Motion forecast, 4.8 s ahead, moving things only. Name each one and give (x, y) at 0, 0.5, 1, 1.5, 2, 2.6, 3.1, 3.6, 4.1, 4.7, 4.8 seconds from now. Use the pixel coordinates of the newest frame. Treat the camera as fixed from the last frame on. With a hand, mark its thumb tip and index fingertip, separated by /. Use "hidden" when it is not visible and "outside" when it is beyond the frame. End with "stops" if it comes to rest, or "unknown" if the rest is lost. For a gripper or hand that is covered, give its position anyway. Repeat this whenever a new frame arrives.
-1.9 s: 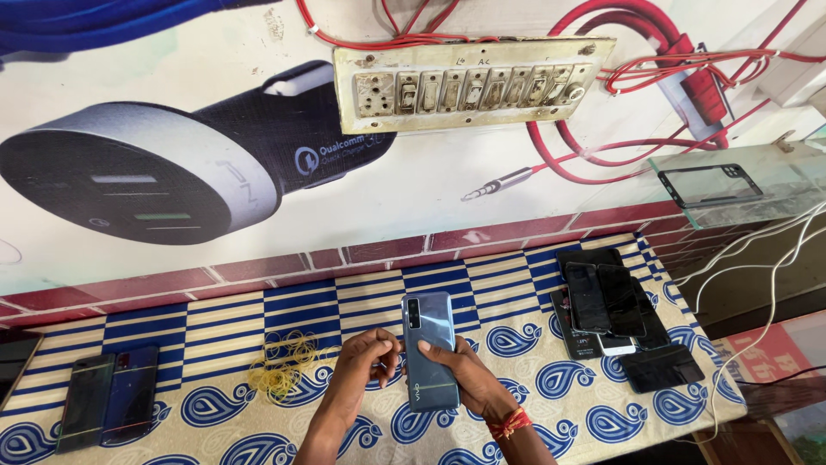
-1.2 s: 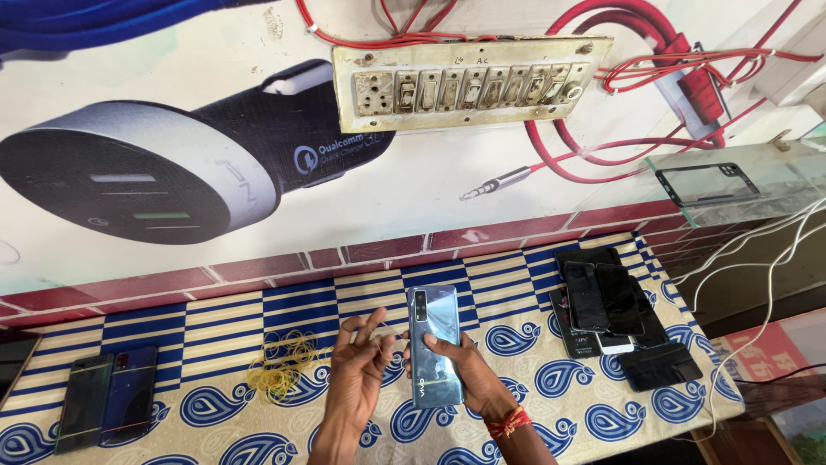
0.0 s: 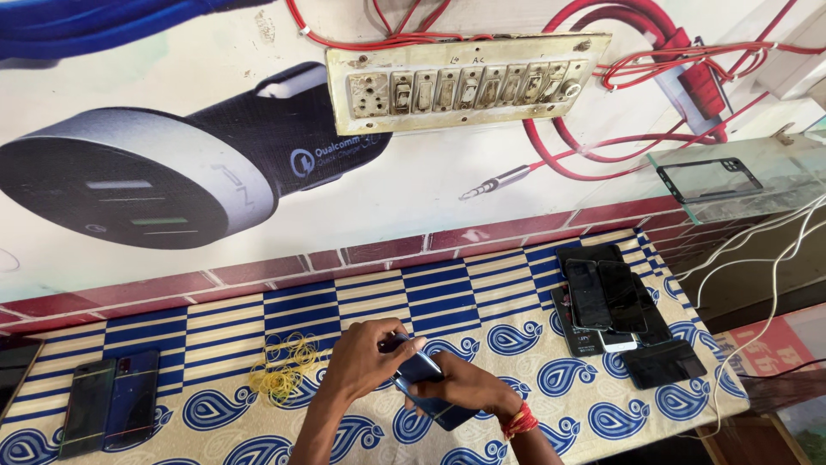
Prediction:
light blue Vivo phone: (432, 384) (426, 376) (440, 351) (441, 351) (434, 363) (429, 388) (429, 374) (440, 369) (442, 371) (434, 370) (427, 371)
yellow rubber band: (405, 345) (402, 347) (391, 336) (385, 339) (387, 322) (403, 358) (403, 334) (406, 330) stops
left hand: (422, 346)/(402, 357) (410, 351)/(376, 376) (359, 327)/(348, 367) (349, 336)/(345, 295) (365, 329)/(376, 307) (419, 356)/(399, 359) (402, 333)/(404, 326) (404, 341)/(405, 305) (403, 341)/(403, 309) (399, 342)/(400, 320) (401, 344)/(398, 319)
right hand: (411, 389)/(414, 386) (412, 385)/(405, 383) (426, 350)/(411, 339) (431, 347)/(416, 337) (420, 369)/(409, 362) (413, 395)/(416, 392) (413, 378)/(405, 368) (435, 345)/(423, 360) (437, 346)/(424, 364) (424, 350)/(410, 356) (418, 356)/(406, 355)

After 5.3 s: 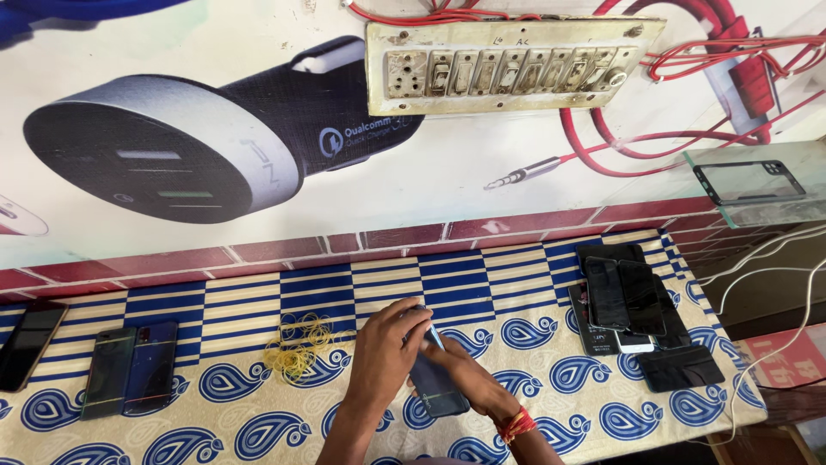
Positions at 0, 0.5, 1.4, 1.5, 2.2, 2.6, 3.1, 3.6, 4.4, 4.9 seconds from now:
light blue Vivo phone: (436, 368) (432, 364) (433, 364) (433, 366) (428, 369) (419, 370) (410, 371) (401, 372) (377, 374) (346, 380)
yellow rubber band: (425, 320) (424, 322) (423, 323) (423, 323) (417, 323) (410, 324) (400, 326) (393, 326) (366, 331) (340, 341)
left hand: (427, 323)/(428, 311) (427, 324)/(431, 302) (401, 337)/(403, 318) (399, 338)/(402, 320) (391, 334)/(394, 315) (384, 333)/(387, 320) (381, 340)/(378, 331) (368, 336)/(361, 317) (345, 345)/(345, 332) (359, 406)/(327, 367)
right hand: (427, 340)/(416, 355) (445, 322)/(412, 350) (452, 313)/(404, 346) (451, 313)/(401, 347) (445, 314)/(389, 354) (438, 315)/(380, 353) (428, 317)/(380, 348) (422, 315)/(366, 355) (383, 355)/(371, 360) (352, 371)/(345, 366)

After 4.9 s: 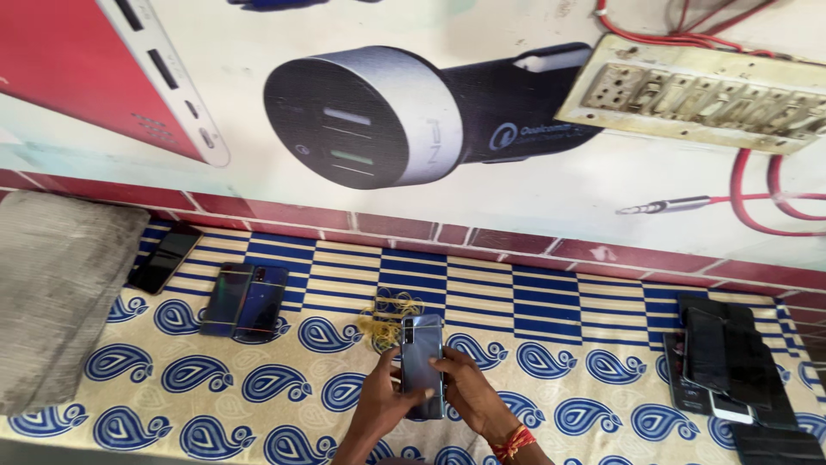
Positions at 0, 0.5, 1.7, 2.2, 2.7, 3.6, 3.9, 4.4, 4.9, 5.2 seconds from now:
light blue Vivo phone: (422, 366) (344, 353) (225, 273) (218, 273) (201, 276) (210, 278) stops
yellow rubber band: (423, 328) (375, 329) (306, 284) (305, 282) (302, 281) (306, 278) stops
left hand: (432, 394)/(404, 349) (400, 412)/(363, 357) (321, 347)/(293, 321) (322, 345)/(291, 325) (289, 343)/(268, 342) (276, 329)/(261, 331) (255, 324)/(234, 323) (261, 322)/(226, 318) (264, 323)/(230, 323) (284, 327)/(264, 326)
right hand: (432, 359)/(422, 352) (377, 361)/(371, 347) (292, 306)/(296, 293) (295, 310)/(301, 289) (296, 334)/(316, 300) (300, 335)/(322, 302) (297, 340)/(319, 302) (295, 334)/(321, 300) (294, 333)/(319, 299) (299, 337)/(313, 304)

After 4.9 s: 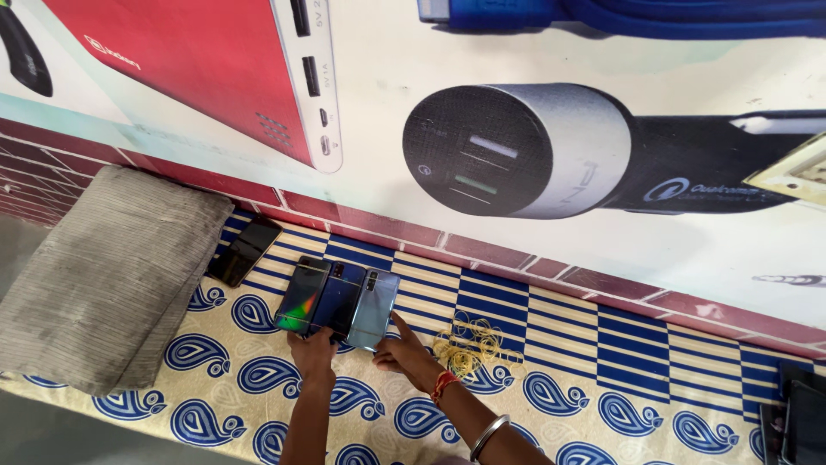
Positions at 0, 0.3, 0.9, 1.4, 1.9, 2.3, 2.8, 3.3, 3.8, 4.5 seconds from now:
light blue Vivo phone: (374, 310) (378, 315) (376, 327) stops
dark blue phone: (337, 300) (337, 302) (337, 302) (337, 302) (338, 299) (330, 291) (368, 306) (396, 323) (407, 335) (438, 325)
red rubber band: (329, 328) (330, 330) (330, 331) (327, 335) (321, 326) (309, 298) (357, 288) (390, 292) (399, 299) (429, 305)
left hand: (332, 323)/(294, 316) (350, 329)/(329, 324) (334, 330)/(335, 333) (331, 322)/(332, 324) (335, 310)/(336, 329) (322, 299)/(315, 300) (352, 300)/(350, 290) (380, 302)/(380, 297) (384, 304)/(387, 307) (402, 332)/(389, 349)
right hand: (368, 342)/(389, 305) (372, 346)/(384, 311) (373, 353)/(380, 320) (375, 353)/(378, 321) (369, 350)/(377, 321) (361, 331)/(374, 309) (359, 339)/(375, 264) (382, 348)/(404, 275) (385, 359)/(414, 290) (412, 318)/(447, 274)

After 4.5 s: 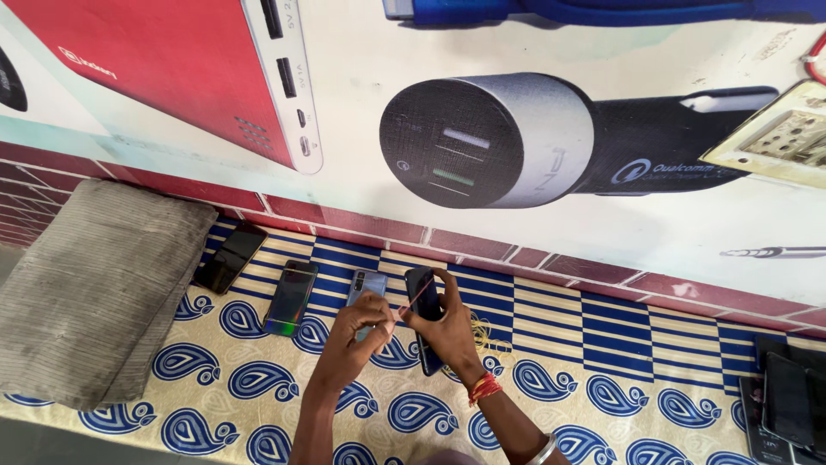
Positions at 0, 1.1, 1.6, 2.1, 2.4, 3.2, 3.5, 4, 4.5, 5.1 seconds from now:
dark blue phone: (426, 319) (423, 306) (422, 304) (401, 315) (396, 320) (395, 327) (395, 331) (396, 328) (397, 328) (401, 320)
red rubber band: (416, 298) (408, 291) (405, 300) (399, 297) (393, 299) hidden hidden hidden hidden (396, 308)
left hand: (390, 327)/(378, 344) (368, 307)/(360, 267) (391, 306)/(379, 277) (399, 297)/(393, 287) (397, 295)/(389, 291) (396, 310)/(388, 306) (406, 315)/(395, 302) (402, 306)/(398, 305) (401, 303)/(397, 305) (400, 311)/(396, 288)
right hand: (400, 313)/(433, 268) (395, 317)/(437, 277) (404, 324)/(437, 277) (395, 338)/(406, 288) (396, 345)/(400, 293) (399, 357)/(399, 305) (396, 361)/(402, 305) (391, 361)/(404, 302) (392, 366)/(401, 304) (395, 353)/(406, 297)

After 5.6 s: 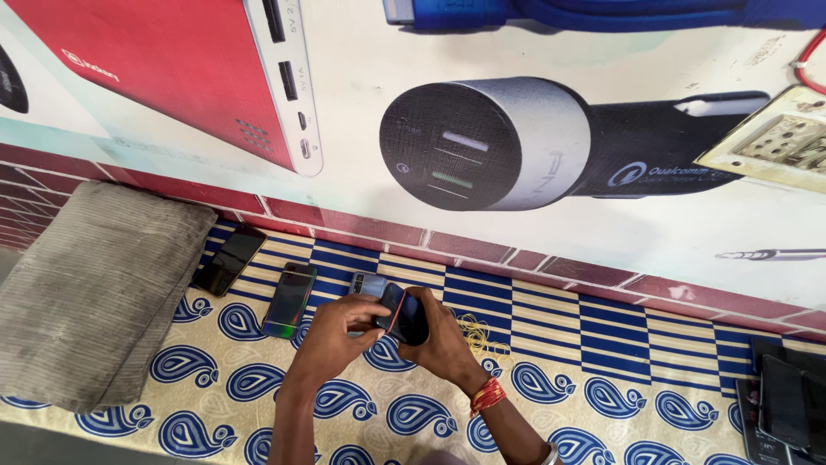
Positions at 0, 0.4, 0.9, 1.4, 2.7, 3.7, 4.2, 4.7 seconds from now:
dark blue phone: (405, 316) (404, 316) (403, 316) (400, 317) (390, 326) (382, 335) (365, 320) (325, 311)
red rubber band: (396, 311) (395, 312) (394, 313) (392, 314) (386, 326) (378, 339) (351, 332) (321, 329)
left hand: (384, 334)/(391, 310) (384, 334)/(388, 312) (387, 334)/(388, 315) (389, 336)/(387, 302) (387, 321)/(385, 299) (384, 323)/(375, 313) (340, 322)/(335, 318) (308, 326)/(300, 315)
right hand: (400, 350)/(407, 293) (399, 349)/(404, 295) (402, 352)/(404, 294) (403, 354)/(402, 292) (400, 363)/(389, 300) (396, 368)/(379, 310) (384, 369)/(369, 326) (372, 394)/(352, 352)

